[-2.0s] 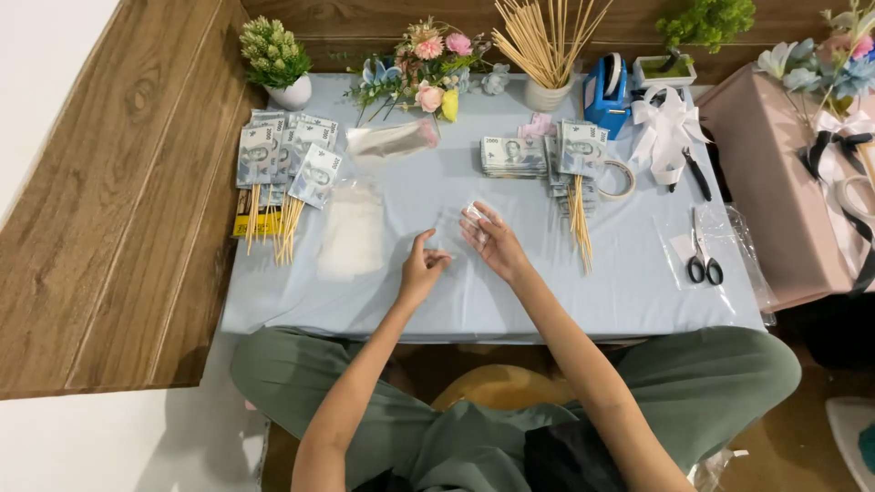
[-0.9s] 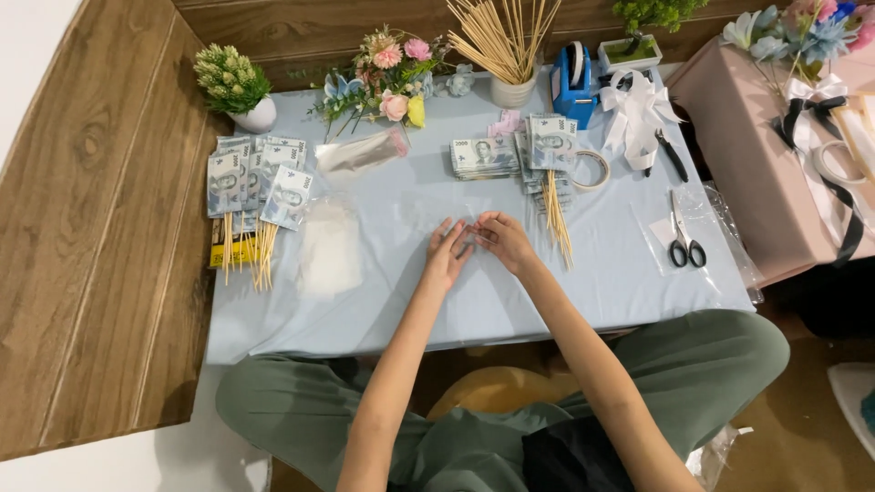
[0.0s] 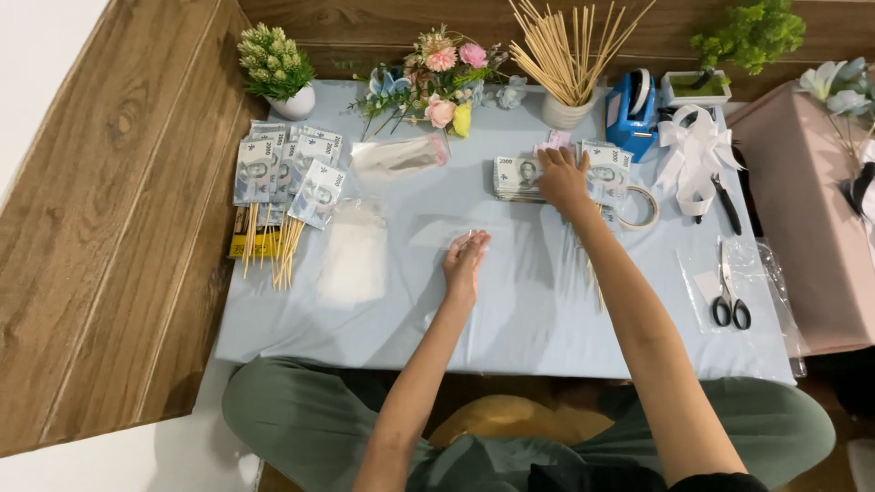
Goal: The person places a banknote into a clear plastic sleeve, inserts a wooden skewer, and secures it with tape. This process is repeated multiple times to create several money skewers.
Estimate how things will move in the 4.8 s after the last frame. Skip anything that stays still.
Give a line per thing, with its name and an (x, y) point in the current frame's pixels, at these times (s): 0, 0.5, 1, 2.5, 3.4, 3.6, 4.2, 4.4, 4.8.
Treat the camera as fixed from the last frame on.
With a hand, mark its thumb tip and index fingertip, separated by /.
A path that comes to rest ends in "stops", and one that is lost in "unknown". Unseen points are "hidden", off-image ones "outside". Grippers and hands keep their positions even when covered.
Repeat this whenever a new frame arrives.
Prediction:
banknote: (526, 175) (528, 178) (546, 198) (522, 270) (523, 267) (523, 268) (526, 269) stops
right hand: (541, 177)/(538, 152) (546, 171)/(549, 162) (570, 193)/(572, 189) (543, 267)/(544, 262) (544, 267)/(547, 261) (544, 268)/(547, 263) (549, 267)/(550, 261) stops

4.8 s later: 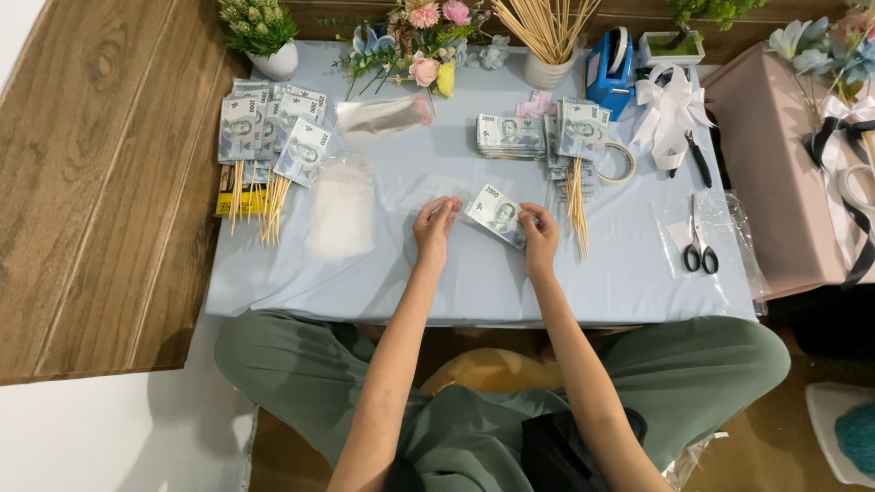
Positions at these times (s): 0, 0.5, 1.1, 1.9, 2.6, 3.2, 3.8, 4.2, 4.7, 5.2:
clear plastic sleeve: (425, 193) (426, 192) (426, 192) (429, 194) (425, 191) (427, 190) (441, 193) (448, 199) (443, 200) (437, 195)
banknote: (499, 216) (501, 215) (494, 218) (492, 218) (485, 209) (483, 208) (456, 200) (459, 205) (454, 205) (451, 203)
left hand: (450, 200)/(448, 197) (449, 201)/(447, 197) (452, 202)/(448, 197) (459, 204)/(453, 200) (452, 202)/(445, 199) (454, 203)/(446, 199) (461, 206)/(452, 208) (452, 195)/(449, 204) (464, 196)/(451, 206) (471, 199)/(459, 198)
right hand: (522, 212)/(521, 206) (525, 211)/(525, 205) (518, 213)/(518, 207) (517, 214)/(516, 207) (513, 215)/(518, 206) (510, 217)/(513, 212) (482, 211)/(485, 210) (483, 212)/(488, 212) (480, 214)/(483, 214) (479, 217)/(482, 215)

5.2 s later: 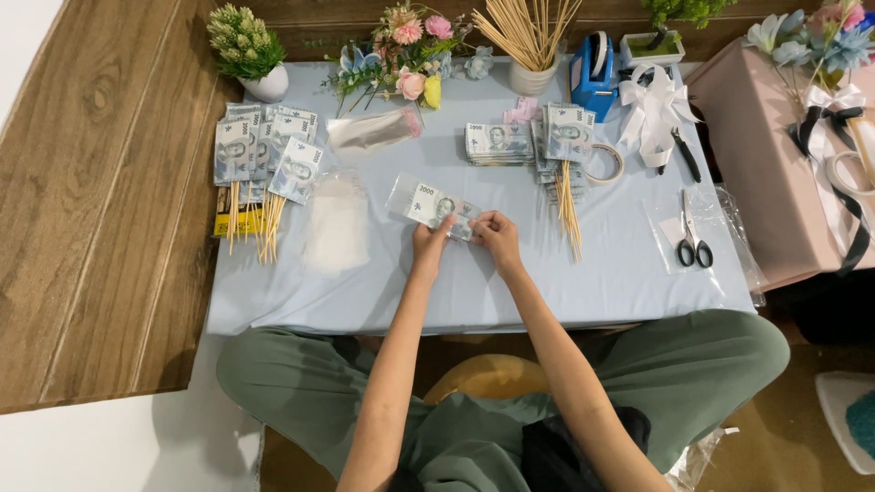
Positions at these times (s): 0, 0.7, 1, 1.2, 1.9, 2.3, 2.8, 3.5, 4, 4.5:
clear plastic sleeve: (429, 205) (434, 210) (435, 213) (435, 214) (436, 213) (436, 214) (436, 212) (477, 199) (479, 214) (478, 220)
banknote: (443, 212) (442, 214) (442, 216) (441, 216) (440, 216) (440, 216) (434, 213) (477, 199) (479, 214) (478, 220)
left hand: (461, 207)/(450, 206) (453, 209)/(443, 202) (445, 205)/(436, 202) (443, 205)/(435, 203) (448, 202)/(440, 203) (446, 203)/(439, 202) (435, 205)/(429, 202) (451, 220)/(440, 205) (468, 246)/(470, 242) (468, 249)/(466, 248)
right hand: (472, 224)/(474, 222) (464, 226)/(468, 232) (464, 226)/(470, 232) (463, 227)/(468, 235) (463, 228)/(469, 235) (464, 224)/(467, 229) (508, 202)/(466, 211) (510, 190)/(509, 187) (484, 248)/(484, 242) (490, 248)/(495, 246)

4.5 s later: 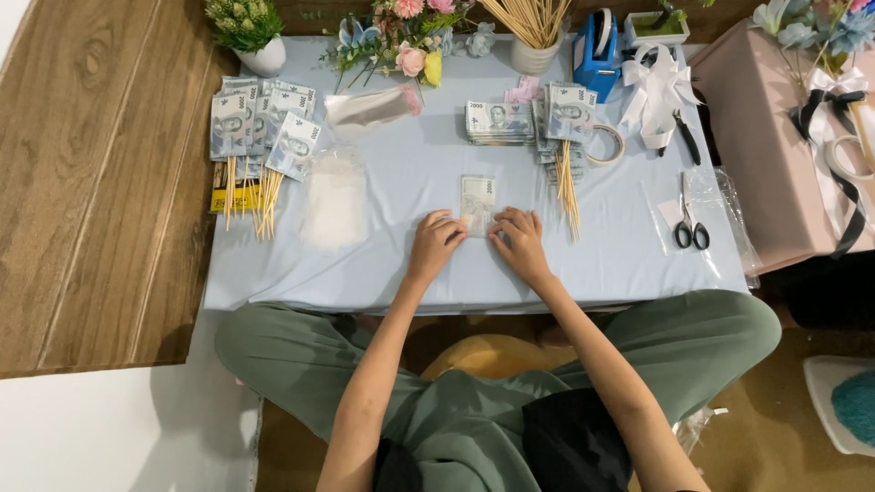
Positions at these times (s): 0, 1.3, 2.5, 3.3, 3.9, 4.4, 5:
clear plastic sleeve: (477, 206) (474, 206) (472, 205) (447, 180) (443, 177) (446, 183) (453, 183)
banknote: (477, 206) (474, 206) (472, 205) (447, 180) (443, 177) (446, 183) (453, 183)
wooden skewer: hidden hidden hidden hidden outside (476, 209) (472, 212)
left hand: (467, 236)/(465, 235) (457, 234)/(461, 218) (457, 234)/(458, 216) (449, 210)/(450, 191) (445, 203)/(444, 187) (451, 212)/(450, 197) (458, 207)/(456, 187)
right hand: (489, 235)/(494, 234) (490, 234)/(485, 217) (498, 231)/(495, 214) (508, 30)/(510, 6) outside (469, 203)/(461, 192) (476, 227)/(472, 217)

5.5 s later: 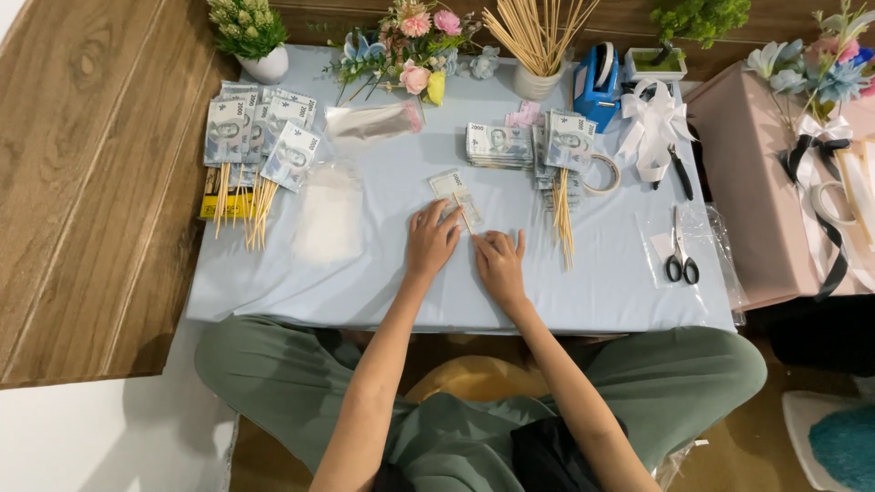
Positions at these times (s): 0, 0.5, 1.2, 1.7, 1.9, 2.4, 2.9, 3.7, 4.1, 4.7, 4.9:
right hand: (478, 247)/(475, 239) (483, 245)/(478, 234) (619, 88)/(620, 85) (603, 88)/(606, 93) (603, 98)/(608, 106) (616, 122)/(615, 123) (503, 182)/(482, 152) (463, 190)/(440, 163) (457, 194)/(439, 163) (451, 202)/(449, 159) (453, 197)/(450, 156)

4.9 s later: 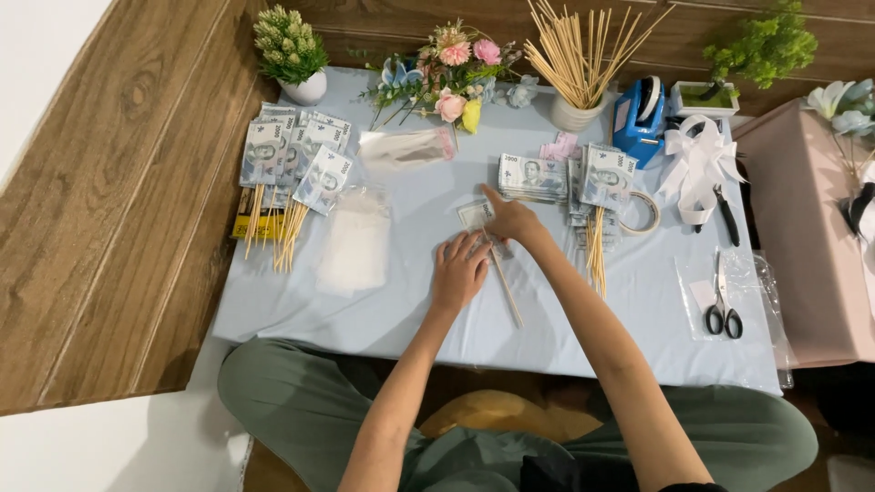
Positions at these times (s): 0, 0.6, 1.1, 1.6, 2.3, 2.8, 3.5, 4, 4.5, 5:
left hand: (485, 260)/(491, 244) (486, 259)/(497, 226) (486, 255)/(487, 236) (485, 253)/(485, 234) (483, 258)/(484, 238) (494, 265)/(486, 240) (499, 270)/(491, 244) (500, 270)/(489, 251) (500, 271)/(491, 249) (491, 263)/(489, 239)
right hand: (481, 231)/(480, 189) (549, 220)/(553, 177) (658, 140)/(661, 132) (646, 129)/(647, 136) (656, 169)/(659, 166) (555, 234)/(546, 224) (499, 250)/(486, 207) (493, 248)/(490, 206) (492, 250)/(508, 204) (507, 267)/(518, 268)

